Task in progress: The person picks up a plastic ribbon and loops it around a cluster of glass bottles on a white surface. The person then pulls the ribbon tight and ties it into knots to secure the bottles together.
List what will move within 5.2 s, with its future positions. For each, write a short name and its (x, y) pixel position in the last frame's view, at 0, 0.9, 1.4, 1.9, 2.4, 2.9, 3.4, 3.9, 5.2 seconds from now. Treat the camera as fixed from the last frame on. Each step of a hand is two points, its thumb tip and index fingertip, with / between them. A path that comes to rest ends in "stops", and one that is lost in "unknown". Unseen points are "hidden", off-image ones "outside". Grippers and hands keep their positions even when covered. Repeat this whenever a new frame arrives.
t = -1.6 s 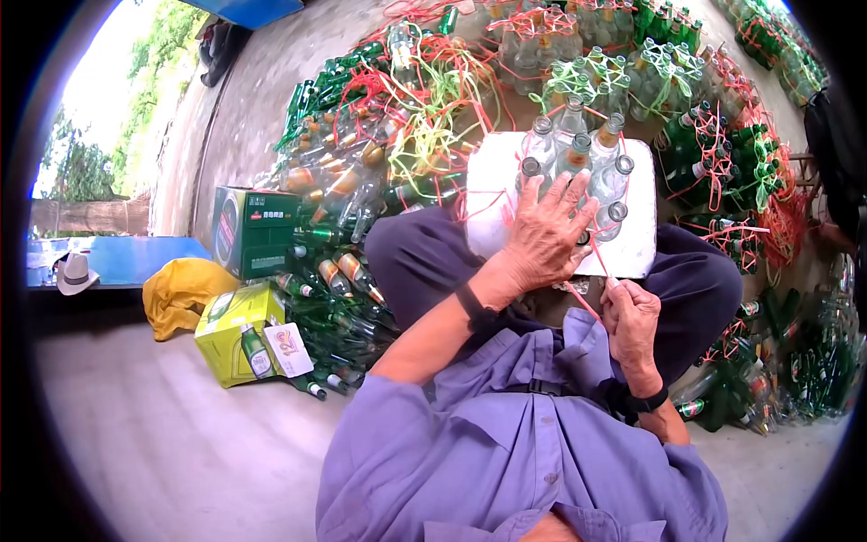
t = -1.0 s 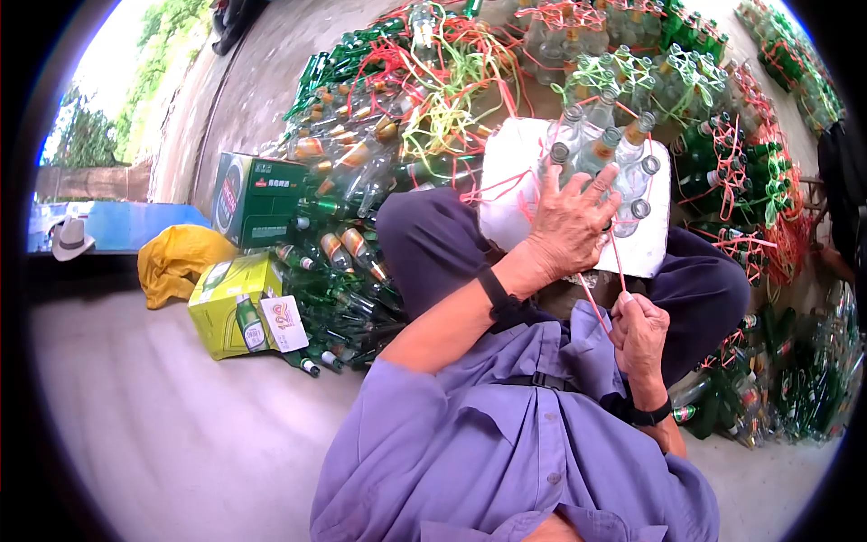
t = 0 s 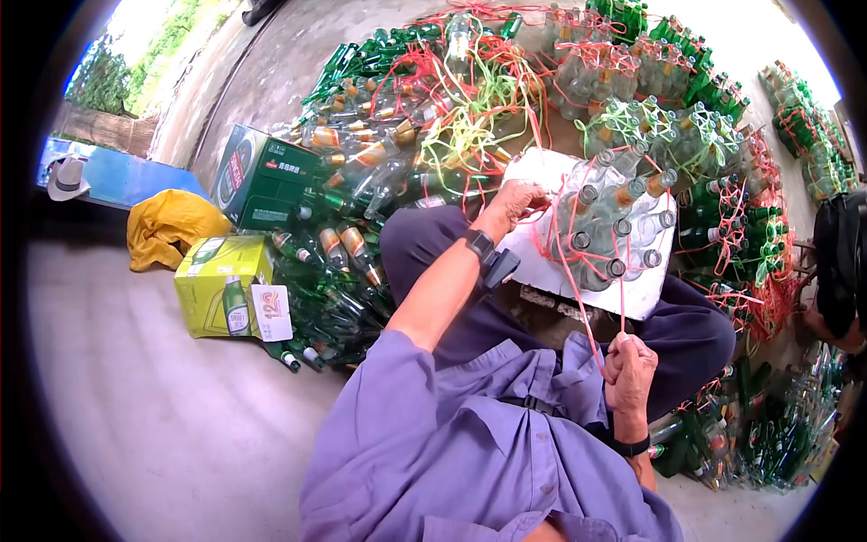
red plastic ribbon: (580, 298) (557, 273) (553, 318) (573, 324) (562, 327) (557, 319) (558, 312) (622, 311) (642, 306)
left hand: (546, 184)/(548, 189) (497, 145)/(508, 149) (520, 219)/(537, 219) (567, 290)/(574, 280) (572, 299)/(576, 296) (572, 298)/(576, 301) (565, 280)/(575, 294) (608, 270)/(615, 236) (628, 279)/(657, 240)
right hand: (625, 333)/(615, 348) (611, 330)/(604, 349) (621, 330)/(611, 347) (612, 330)/(605, 345) (620, 328)/(607, 344) (620, 327)/(606, 343) (616, 327)/(602, 344) (625, 327)/(612, 345) (652, 322)/(646, 340)

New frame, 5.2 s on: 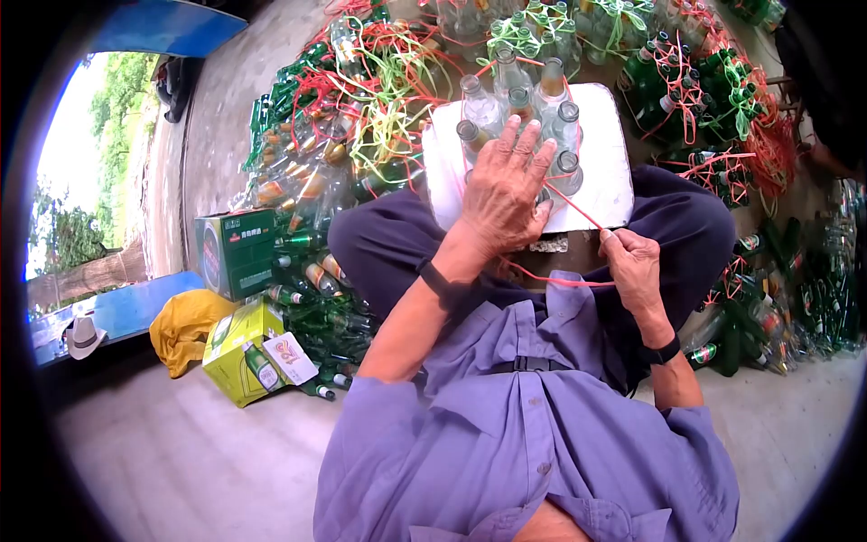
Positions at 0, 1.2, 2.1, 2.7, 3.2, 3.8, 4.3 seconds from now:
red plastic ribbon: (585, 217) (594, 177) (550, 144) (548, 151) (571, 152) (582, 151) (585, 147)
left hand: (547, 196)/(552, 140) (558, 172)/(567, 102) (512, 142)/(512, 103) (497, 132)/(500, 124) (540, 184)/(521, 119) (532, 191)/(533, 135) (534, 191)/(473, 138)
right hand: (605, 229)/(608, 252) (578, 144)/(585, 160) (564, 137)/(577, 157) (579, 138)/(593, 157) (590, 152)/(618, 171) (611, 142)/(623, 155) (612, 139)/(628, 161)

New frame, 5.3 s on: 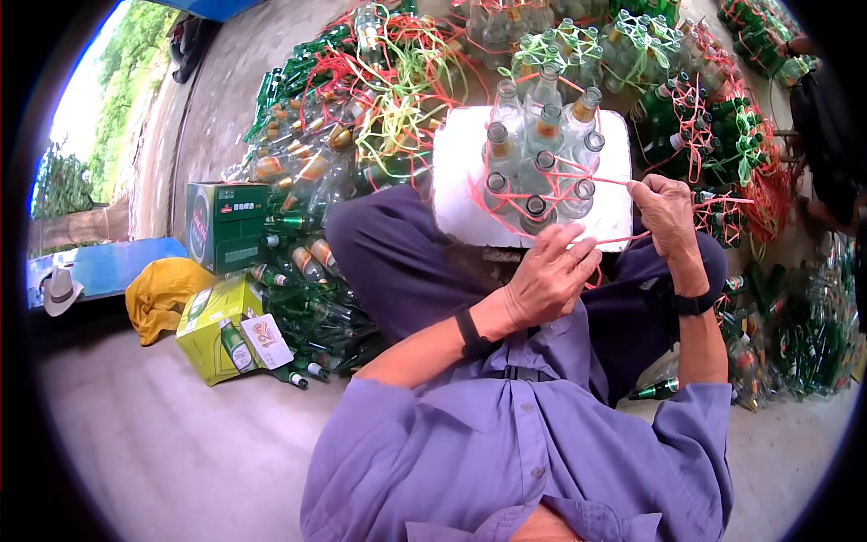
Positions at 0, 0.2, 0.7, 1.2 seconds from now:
red plastic ribbon: (607, 182) (609, 182) (602, 191) (578, 204)
left hand: (582, 269)/(595, 243) (556, 225)/(524, 174) (549, 216)/(470, 179) (521, 211)/(477, 155)
right hand: (631, 179)/(639, 200) (631, 180)/(642, 203) (627, 200)/(640, 224) (602, 220)/(623, 243)

